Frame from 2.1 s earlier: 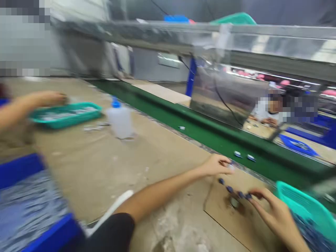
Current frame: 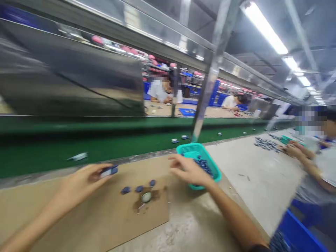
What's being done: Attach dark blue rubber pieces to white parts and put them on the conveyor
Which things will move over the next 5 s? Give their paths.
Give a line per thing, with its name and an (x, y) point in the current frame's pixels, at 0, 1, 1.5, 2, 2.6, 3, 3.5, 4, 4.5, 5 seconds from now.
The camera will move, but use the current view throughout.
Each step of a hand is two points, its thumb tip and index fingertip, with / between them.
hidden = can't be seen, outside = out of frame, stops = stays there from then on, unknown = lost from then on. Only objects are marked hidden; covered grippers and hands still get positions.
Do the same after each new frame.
white and blue plastic part: (175, 141) (154, 146) (139, 150) (39, 251) (39, 239) (60, 217) (98, 172) (99, 186) (86, 182) (136, 142)
dark blue rubber piece: hidden hidden hidden hidden (191, 166) (145, 200) (142, 189) (136, 178) (138, 190) (153, 151)
right hand: (171, 174)/(168, 162) (189, 169)/(184, 168) (192, 167)/(187, 166) (195, 161)/(191, 161) (192, 166)/(191, 164) (152, 198)/(143, 202) (148, 186)/(144, 185) (138, 178)/(152, 168) (138, 191)/(137, 179) (170, 167)/(168, 156)

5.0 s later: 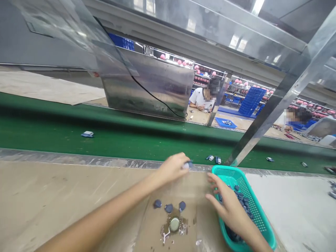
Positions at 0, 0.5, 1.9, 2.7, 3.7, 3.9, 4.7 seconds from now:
white and blue plastic part: (187, 165) (201, 174) stops
white and blue plastic part: (210, 158) (224, 160) (166, 206) (144, 217) outside (154, 251) (133, 179)
dark blue rubber piece: hidden hidden (204, 198) (172, 230) (176, 225) (175, 225) hidden
left hand: (183, 171)/(188, 168) (220, 162)/(220, 160) (169, 199)/(173, 186) (163, 212)/(170, 203) (177, 247)/(177, 243) (178, 246)/(178, 239) (161, 147)/(165, 139)
right hand: (210, 198)/(208, 180) (230, 207)/(220, 195) (205, 203)/(206, 198) (181, 227)/(169, 230) (175, 247)/(174, 232) (178, 245)/(170, 237) (233, 193)/(226, 192)

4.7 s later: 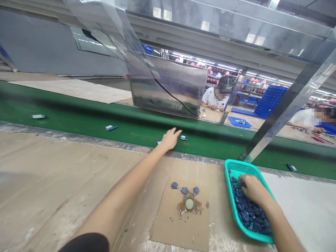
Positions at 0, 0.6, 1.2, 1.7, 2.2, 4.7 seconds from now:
white and blue plastic part: (184, 138) (171, 159) (164, 190) (164, 191) (174, 198) (224, 160)
dark blue rubber piece: hidden (194, 199) (193, 196) (192, 194) (184, 194) hidden
white and blue plastic part: (111, 127) (111, 127) (111, 127) (111, 127) (111, 127) (161, 154)
left hand: (176, 139)/(180, 132) (177, 164)/(178, 159) (169, 201)/(178, 186) (173, 204)/(176, 192) (181, 207)/(184, 201) (169, 154)/(170, 152)
right hand: (245, 186)/(238, 185) (198, 200)/(190, 204) unknown

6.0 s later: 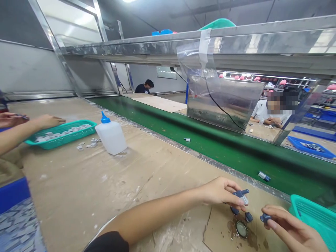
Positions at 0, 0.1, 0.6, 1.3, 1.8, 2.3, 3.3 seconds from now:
white and blue plastic part: (243, 196) (245, 196) (253, 210) (259, 204) (238, 163) stops
dark blue rubber piece: (265, 218) (267, 219) (261, 216) (264, 209) hidden hidden hidden
white and blue plastic part: (187, 140) (187, 140) (187, 140) (187, 140) (199, 145) (214, 152) (234, 180)
left hand: (251, 205)/(247, 200) (253, 206)/(248, 200) (257, 225)/(253, 216) (258, 204)/(263, 204) (218, 152)/(220, 148) (219, 153)/(218, 150) (240, 189)/(237, 180)
right hand: (267, 221)/(264, 216) (267, 220)/(263, 213) (266, 217)/(270, 201) (278, 216)/(276, 190) unknown

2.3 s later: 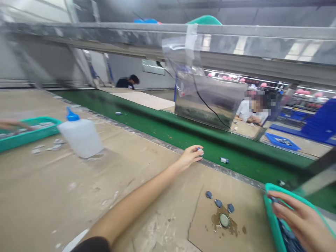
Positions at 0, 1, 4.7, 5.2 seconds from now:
white and blue plastic part: (200, 150) (217, 177) (227, 163) (227, 163)
left hand: (204, 151)/(203, 149) (223, 185)/(221, 177) (162, 134)/(157, 126) (164, 133)/(162, 130)

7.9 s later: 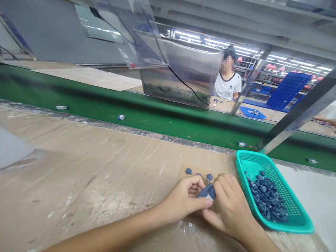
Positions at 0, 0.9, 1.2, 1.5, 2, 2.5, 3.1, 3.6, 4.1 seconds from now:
white and blue plastic part: (207, 194) (176, 134) stops
white and blue plastic part: (121, 117) (121, 117) (132, 118) (147, 119) (191, 171) (193, 174) (197, 186) (212, 200) (180, 134)
dark blue rubber piece: hidden hidden hidden hidden (203, 188) (208, 180) (208, 186) (217, 204) (184, 134)
left hand: (214, 204)/(203, 195) (163, 125)/(162, 117) (143, 121)/(141, 120) (156, 124)/(155, 118) (200, 181)/(206, 170) (200, 183)/(201, 174) (202, 189)/(206, 183) (209, 198)/(218, 197) (182, 134)/(182, 128)

